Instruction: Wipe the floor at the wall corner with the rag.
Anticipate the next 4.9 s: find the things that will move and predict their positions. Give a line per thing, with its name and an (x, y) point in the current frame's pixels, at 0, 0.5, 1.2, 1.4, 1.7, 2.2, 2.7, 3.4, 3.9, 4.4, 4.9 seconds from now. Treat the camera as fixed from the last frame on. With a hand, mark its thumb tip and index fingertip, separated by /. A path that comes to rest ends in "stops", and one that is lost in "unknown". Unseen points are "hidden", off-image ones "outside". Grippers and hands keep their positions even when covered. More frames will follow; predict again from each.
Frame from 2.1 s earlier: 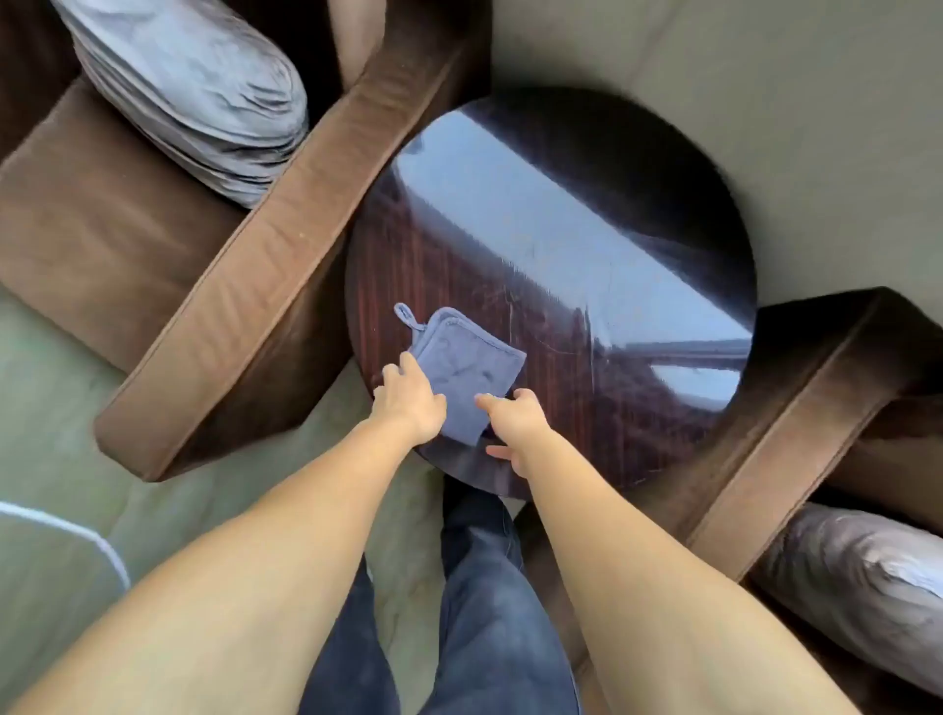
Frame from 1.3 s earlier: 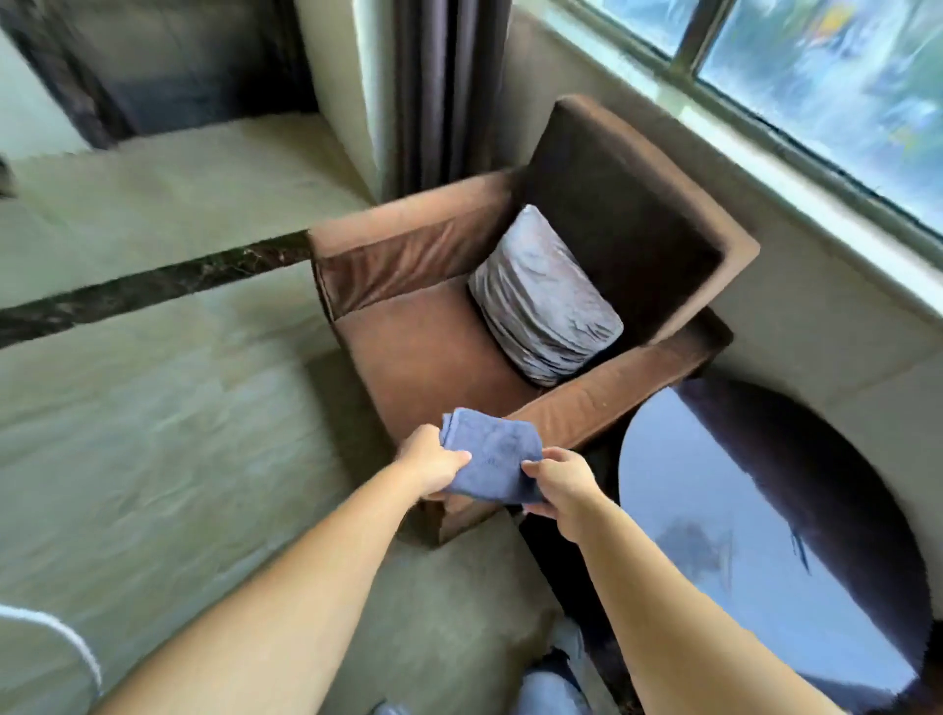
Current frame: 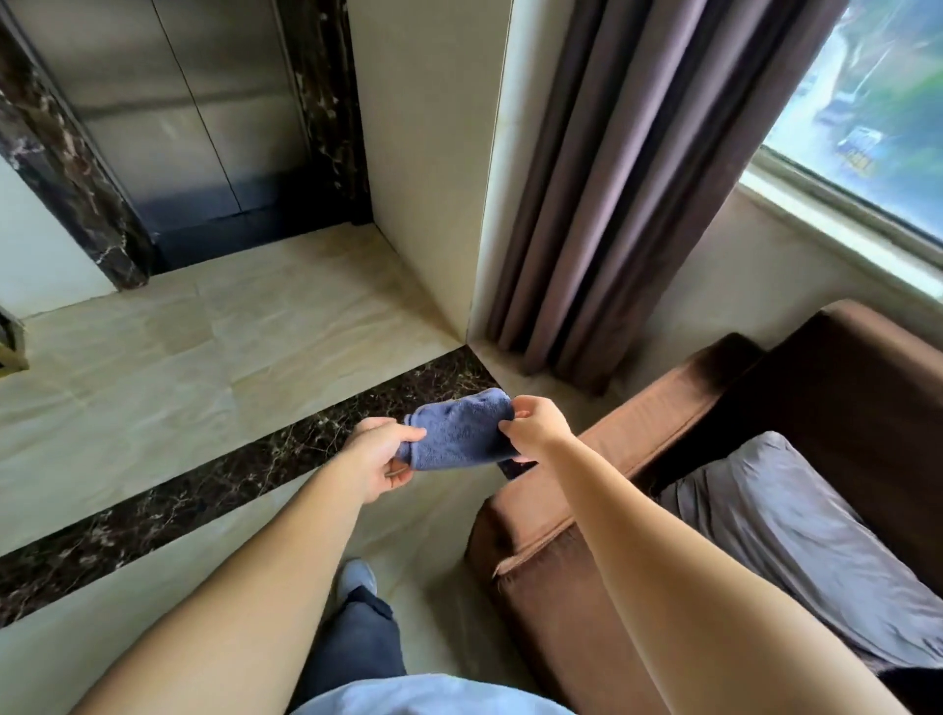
blue-gray folded rag: (460, 431) (464, 294) (475, 312) (480, 341) (484, 360) (440, 358) (477, 358) (437, 345) (450, 363) (420, 304) (420, 305)
left hand: (425, 436)/(412, 425) (438, 290)/(452, 272) (458, 320)/(467, 312) (466, 349)/(473, 339) (460, 366)/(465, 358) (424, 365)/(418, 353) (425, 361)/(419, 350) (420, 361)/(407, 350) (420, 359)/(406, 349) (420, 367)/(406, 355) (386, 317)/(379, 318)
right hand: (504, 425)/(511, 427) (497, 297)/(495, 298) (493, 313)/(495, 313) (496, 342)/(494, 342) (488, 365)/(501, 356) (433, 366)/(437, 353) (466, 357)/(478, 350) (430, 354)/(429, 341) (443, 372)/(445, 362) (413, 312)/(414, 302) (411, 312)/(411, 303)

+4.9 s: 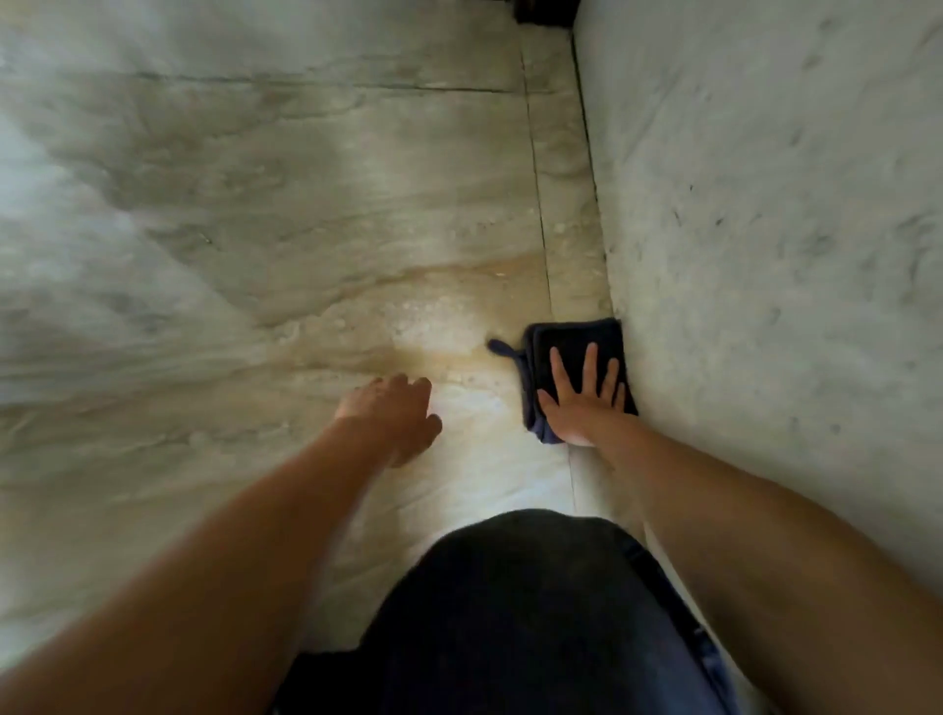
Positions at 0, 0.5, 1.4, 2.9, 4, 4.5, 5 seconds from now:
blue-gray folded rag: (576, 377) (567, 369) (565, 296) (534, 48) (528, 150) (483, 38) (478, 33)
left hand: (438, 410)/(423, 386) (514, 286)/(517, 272) (466, 222)/(447, 179) (465, 152)/(439, 129) (464, 152)/(440, 128) (461, 143)/(438, 141) outside
right hand: (536, 391)/(553, 352) (564, 404)/(560, 354) (521, 313)/(542, 290) (498, 51)/(520, 31) (490, 170)/(517, 146) (451, 63)/(465, 34) (448, 60)/(460, 38)

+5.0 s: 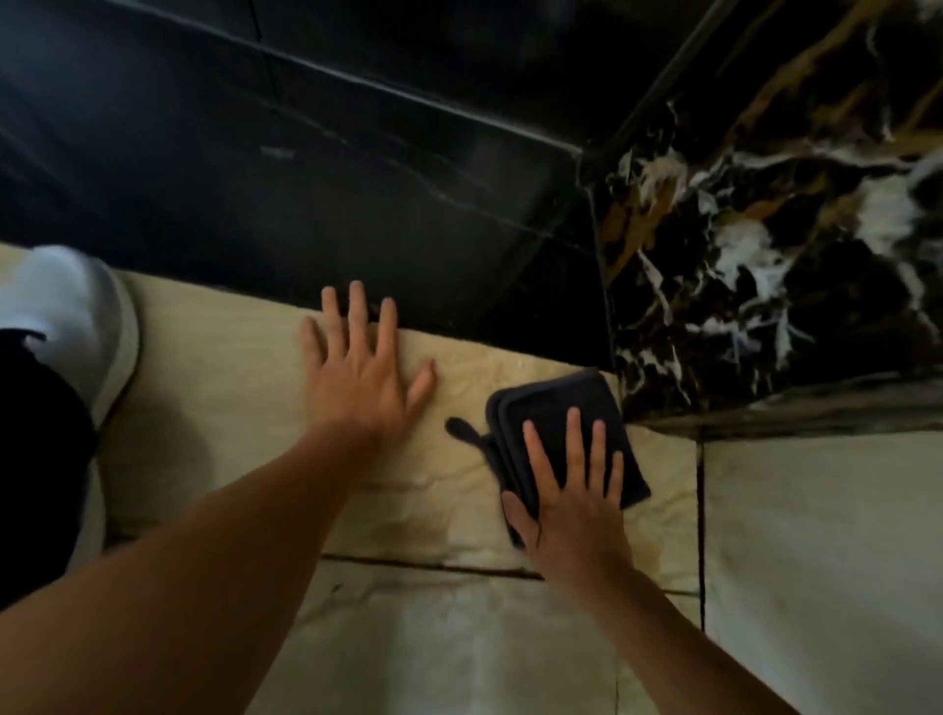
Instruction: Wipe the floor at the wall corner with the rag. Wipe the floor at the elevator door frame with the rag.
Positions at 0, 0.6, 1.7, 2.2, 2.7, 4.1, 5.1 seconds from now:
blue-gray folded rag: (566, 450) (542, 303) (542, 276) (561, 424) (521, 172) outside hidden
left hand: (434, 354)/(388, 293) (434, 354)/(383, 300) (437, 355)/(387, 295) (438, 354)/(386, 297) (433, 359)/(386, 298) (384, 677)/(386, 593) unknown
right hand: (506, 489)/(532, 427) (495, 336)/(519, 287) (488, 292)/(525, 247) (500, 448)/(537, 397) (463, 185)/(499, 148) outside unknown

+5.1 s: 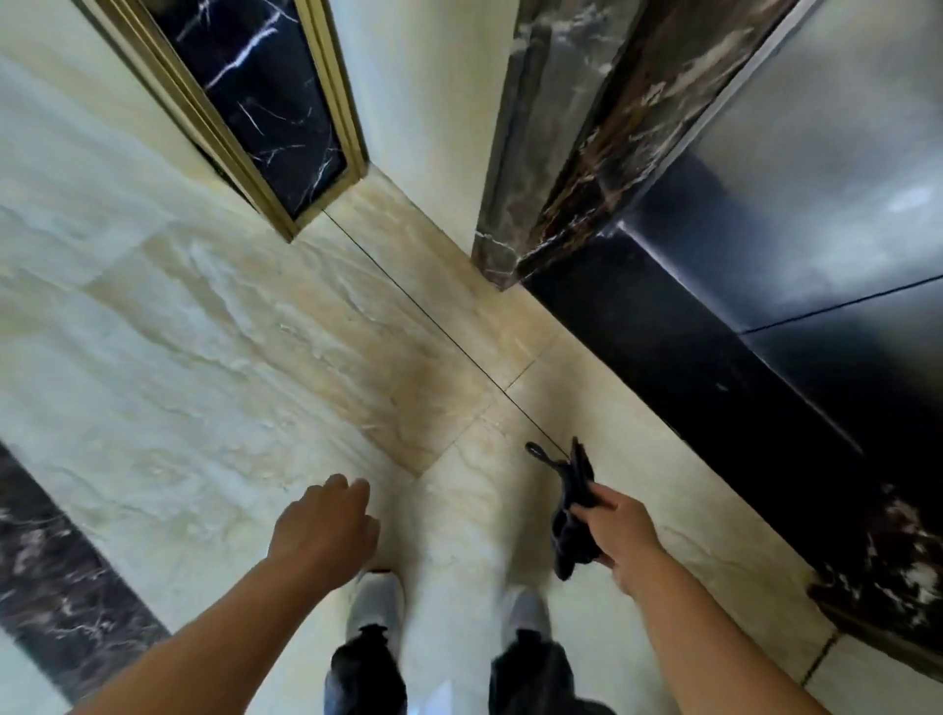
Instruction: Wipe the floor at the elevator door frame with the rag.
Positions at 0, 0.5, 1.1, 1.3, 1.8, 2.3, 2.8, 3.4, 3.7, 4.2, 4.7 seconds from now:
blue-gray folded rag: (573, 509) (416, 244) (395, 252) (392, 247) (422, 279) (382, 217) (384, 215) (406, 246) (375, 208) (502, 321) (534, 365)
left hand: (374, 508)/(368, 492) (378, 297)/(362, 288) (375, 295)/(350, 281) (376, 297)/(351, 287) (376, 297)/(350, 283) (378, 296)/(350, 280) (376, 292)/(346, 277) (376, 294)/(346, 278) (379, 295)/(349, 278) (441, 311)/(420, 283) (474, 325)/(464, 294)
right hand: (569, 516)/(561, 482) (420, 250)/(413, 233) (387, 266)/(384, 247) (377, 263)/(374, 242) (419, 297)/(413, 281) (372, 237)/(371, 215) (366, 235)/(370, 203) (394, 272)/(390, 242) (367, 235)/(360, 208) (486, 341)/(491, 314) (507, 378)/(523, 356)

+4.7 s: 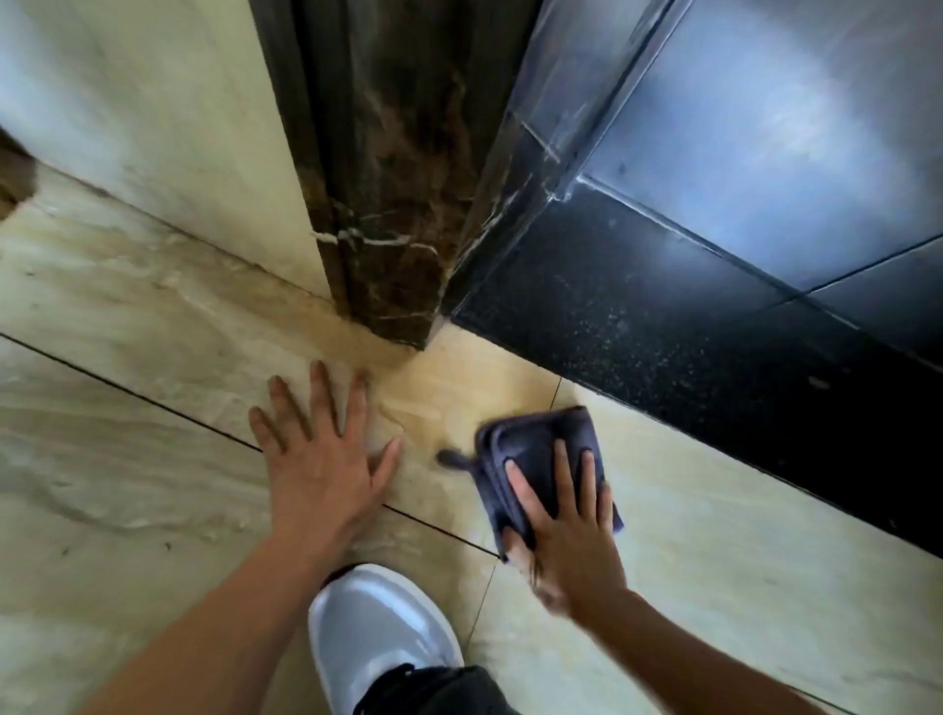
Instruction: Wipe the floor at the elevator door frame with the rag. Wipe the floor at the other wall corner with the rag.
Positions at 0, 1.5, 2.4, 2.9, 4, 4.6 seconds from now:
blue-gray folded rag: (545, 475) (567, 248) (510, 345) (572, 294) (268, 608) hidden
left hand: (395, 439)/(351, 379) (396, 420)/(349, 361) (392, 420)/(341, 360) (380, 417)/(330, 361) unknown
right hand: (502, 526)/(513, 461) (510, 256)/(537, 231) (462, 391)/(482, 345) (515, 315)/(543, 286) (262, 708)/(311, 581) unknown

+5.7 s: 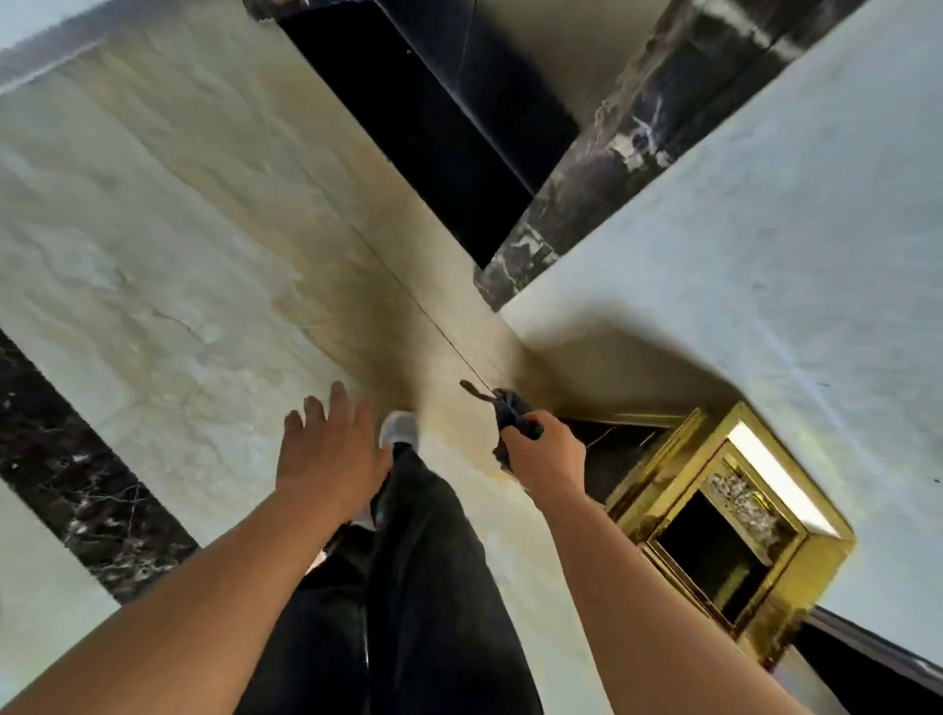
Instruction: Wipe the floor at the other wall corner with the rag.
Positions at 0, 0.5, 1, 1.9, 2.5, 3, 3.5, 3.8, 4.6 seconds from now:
blue-gray folded rag: (514, 425) (485, 326) (494, 322) (523, 388) (522, 383) (498, 362) (480, 333) (497, 366) (455, 304)
left hand: (389, 441)/(360, 387) (449, 278)/(436, 273) (440, 291)/(442, 271) (438, 297)/(450, 277) (449, 297)/(460, 277) (447, 295)/(458, 275) (444, 297)/(459, 275) (445, 295)/(458, 269) (433, 283)/(445, 258)
right hand: (508, 429)/(511, 427) (483, 325)/(484, 327) (478, 328)/(493, 329) (512, 377)/(532, 384) (511, 365)/(529, 374) (482, 354)/(501, 356) (460, 332)/(478, 326) (480, 350)/(500, 356) (431, 307)/(445, 295)

